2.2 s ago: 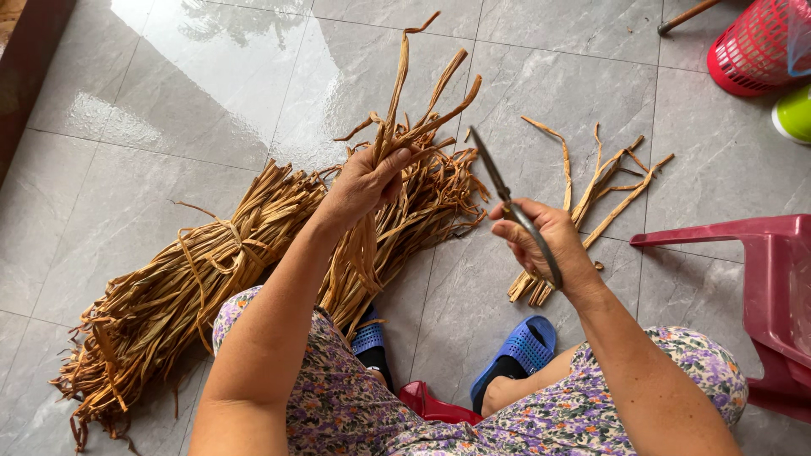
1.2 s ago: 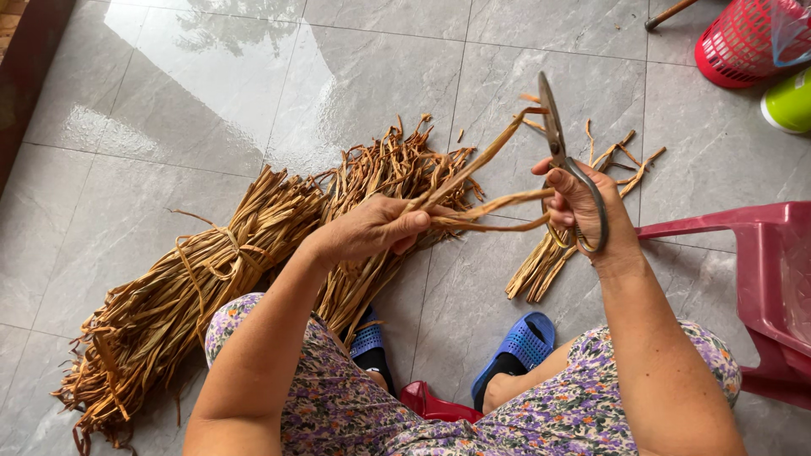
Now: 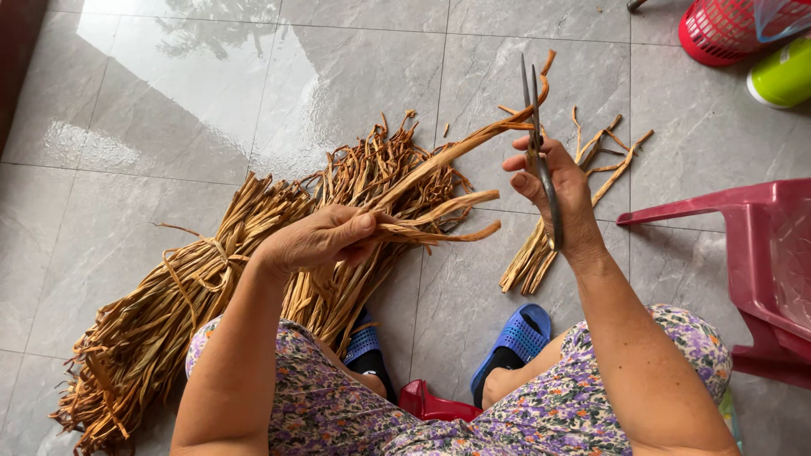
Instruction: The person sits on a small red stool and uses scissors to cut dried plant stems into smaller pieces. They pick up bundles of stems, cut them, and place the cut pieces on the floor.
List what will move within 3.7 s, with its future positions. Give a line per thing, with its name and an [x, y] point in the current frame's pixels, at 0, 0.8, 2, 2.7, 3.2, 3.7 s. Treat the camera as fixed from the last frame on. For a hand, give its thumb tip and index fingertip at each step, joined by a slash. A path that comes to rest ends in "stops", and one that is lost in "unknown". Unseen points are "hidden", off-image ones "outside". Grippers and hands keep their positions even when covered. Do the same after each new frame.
metal scissors: [537, 149] [516, 152] [588, 109] [533, 122] [763, 121] [781, 79]
small bunch of dried stems: [374, 218] [324, 160] [456, 168] [387, 134] [511, 61] [539, 160]
left hand: [368, 219]/[390, 238] [317, 127]/[365, 125] [472, 175]/[482, 175] [421, 124]/[426, 135] [507, 86]/[502, 75] [516, 234]/[496, 220]
right hand: [512, 177]/[518, 148] [484, 189]/[490, 161] [560, 116]/[571, 110] [507, 136]/[523, 117] [794, 126]/[750, 113] [808, 111]/[754, 98]

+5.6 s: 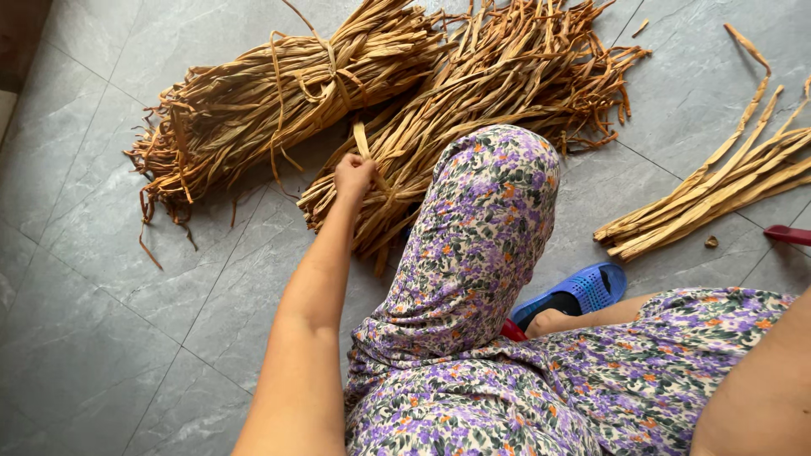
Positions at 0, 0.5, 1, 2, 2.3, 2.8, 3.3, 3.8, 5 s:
thicker bunch of dried stems: [370, 165] [315, 145] [265, 93] [399, 91] [377, 142] [382, 128] [390, 108] [402, 77] outside
left hand: [377, 162]/[369, 162] [310, 112]/[311, 119] outside [388, 104]/[395, 91] [375, 146]/[374, 141] [432, 239]/[439, 234] [419, 210]/[434, 199] [391, 117]/[387, 116] outside

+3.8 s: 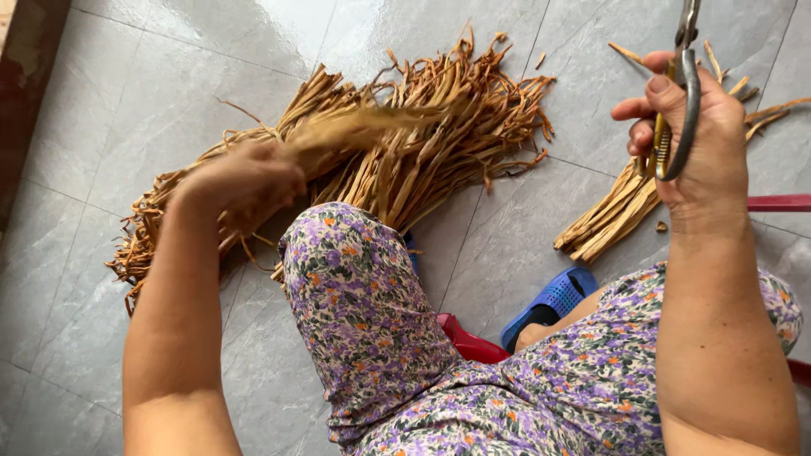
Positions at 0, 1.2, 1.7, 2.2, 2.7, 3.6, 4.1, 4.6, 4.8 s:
metal scissors: [682, 70] [590, 71] [668, 70] [721, 78] outside [743, 86] outside [810, 84] outside
thicker bunch of dried stems: [298, 146] [438, 32] [526, 52] [603, 92] [664, 151] [592, 132] [593, 156] [594, 172] [593, 173]
left hand: [298, 181]/[298, 180] outside [505, 5]/outside [585, 54]/[621, 55] [585, 183]/[603, 69] [613, 175]/[602, 145] [595, 201]/[582, 169] [591, 169]/[595, 189] [588, 186]/[586, 197]
right hand: [657, 74]/[649, 65] [551, 125]/[555, 86] [608, 107]/[642, 69] [572, 133]/[665, 64] [731, 138]/[785, 68] [629, 116]/[711, 81] [709, 99]/[796, 75] [700, 98]/[773, 75] [705, 99]/[767, 77]

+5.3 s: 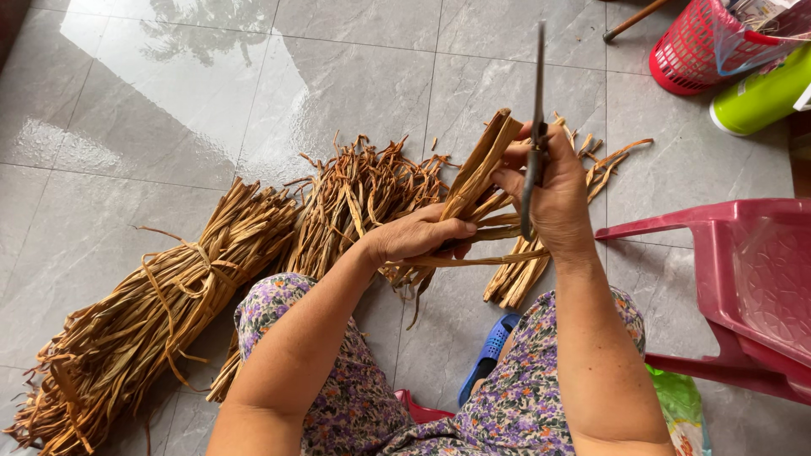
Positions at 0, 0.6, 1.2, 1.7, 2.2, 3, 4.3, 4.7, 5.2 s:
metal scissors: [537, 137] [586, 128] [534, 180] [526, 186] [535, 162] [508, 172] [531, 150] [539, 141] [532, 160]
thicker bunch of dried stems: [459, 209] [450, 205] [401, 176] [405, 191] [436, 218] [430, 198] [447, 196] [446, 193] [437, 193]
left hand: [473, 226]/[465, 247] [454, 214]/[452, 233] [405, 185]/[412, 193] [415, 198]/[422, 207] [448, 229]/[444, 244] [441, 206]/[457, 205] [462, 204]/[467, 207] [461, 204]/[467, 203] [457, 197]/[467, 195]
right hand: [498, 168]/[520, 138] [532, 143]/[555, 123] [507, 222]/[517, 173] [511, 212]/[510, 193] [494, 182]/[519, 159] [469, 187]/[495, 173] [485, 164]/[508, 161] [491, 161]/[514, 157] [486, 179]/[522, 163]

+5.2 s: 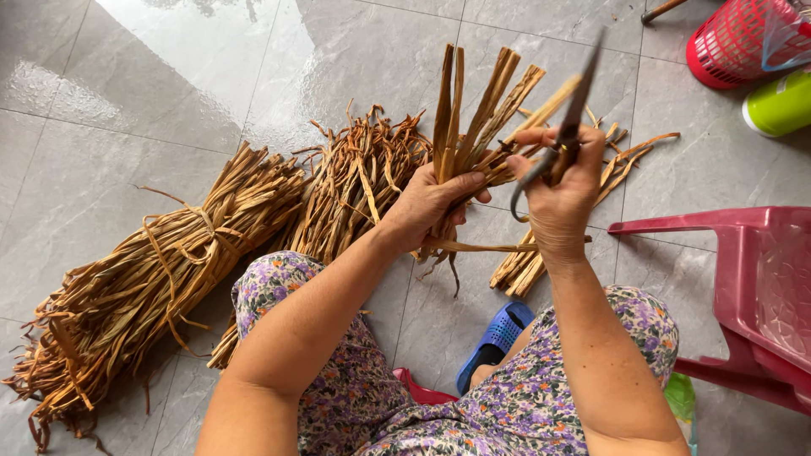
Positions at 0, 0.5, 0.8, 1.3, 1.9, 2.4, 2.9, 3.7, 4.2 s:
metal scissors: [564, 142] [608, 150] [573, 140] [630, 139] [587, 137] [602, 132] [548, 159] [406, 281] [376, 275]
thicker bunch of dried stems: [459, 171] [456, 170] [459, 172] [425, 154] [450, 169] [476, 189] [380, 116] [346, 107] [360, 112]
left hand: [479, 177]/[488, 175] [474, 171]/[480, 176] [476, 172]/[486, 176] [448, 151]/[450, 165] [473, 183]/[484, 169] [491, 217]/[489, 209] [399, 107]/[408, 100] [352, 81]/[357, 69] [365, 84]/[372, 71]
right hand: [512, 159]/[553, 144] [548, 148]/[581, 135] [535, 144]/[557, 133] [577, 148]/[588, 149] [547, 144]/[557, 148] [556, 138]/[555, 144] [522, 164]/[517, 172] [386, 285]/[395, 272] [367, 279]/[371, 254]

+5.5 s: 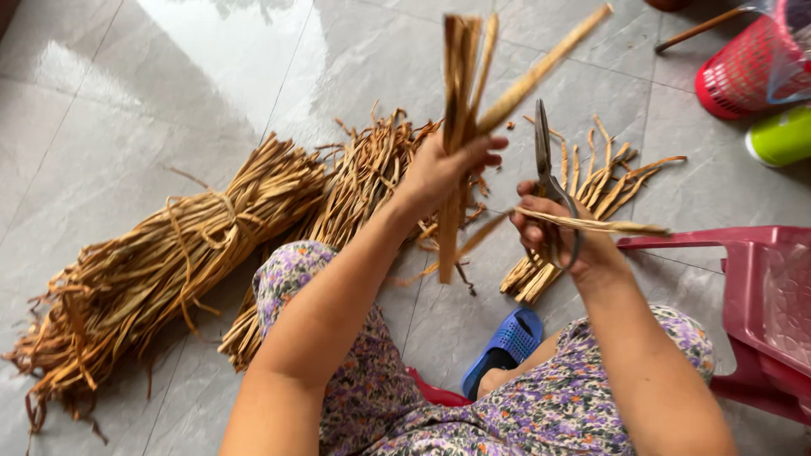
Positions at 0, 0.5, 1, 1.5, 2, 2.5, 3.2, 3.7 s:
metal scissors: [547, 184] [606, 175] [609, 163] [604, 152] [589, 158] [585, 166] [594, 159] [589, 155]
thicker bunch of dried stems: [459, 139] [479, 171] [503, 192] [509, 187] [501, 186] [457, 151] [513, 186] [508, 186]
left hand: [483, 144]/[493, 137] [503, 187]/[507, 177] [515, 196]/[529, 190] [515, 206]/[523, 199] [509, 194]/[516, 193] [478, 157]/[484, 155] [516, 208]/[521, 212] [518, 214]/[511, 203]
right hand: [529, 200]/[524, 193] [570, 172]/[574, 166] [569, 172]/[572, 161] [549, 176]/[558, 162] [542, 181]/[553, 172] [550, 193]/[557, 177] [541, 181]/[565, 164] [545, 177]/[562, 162]

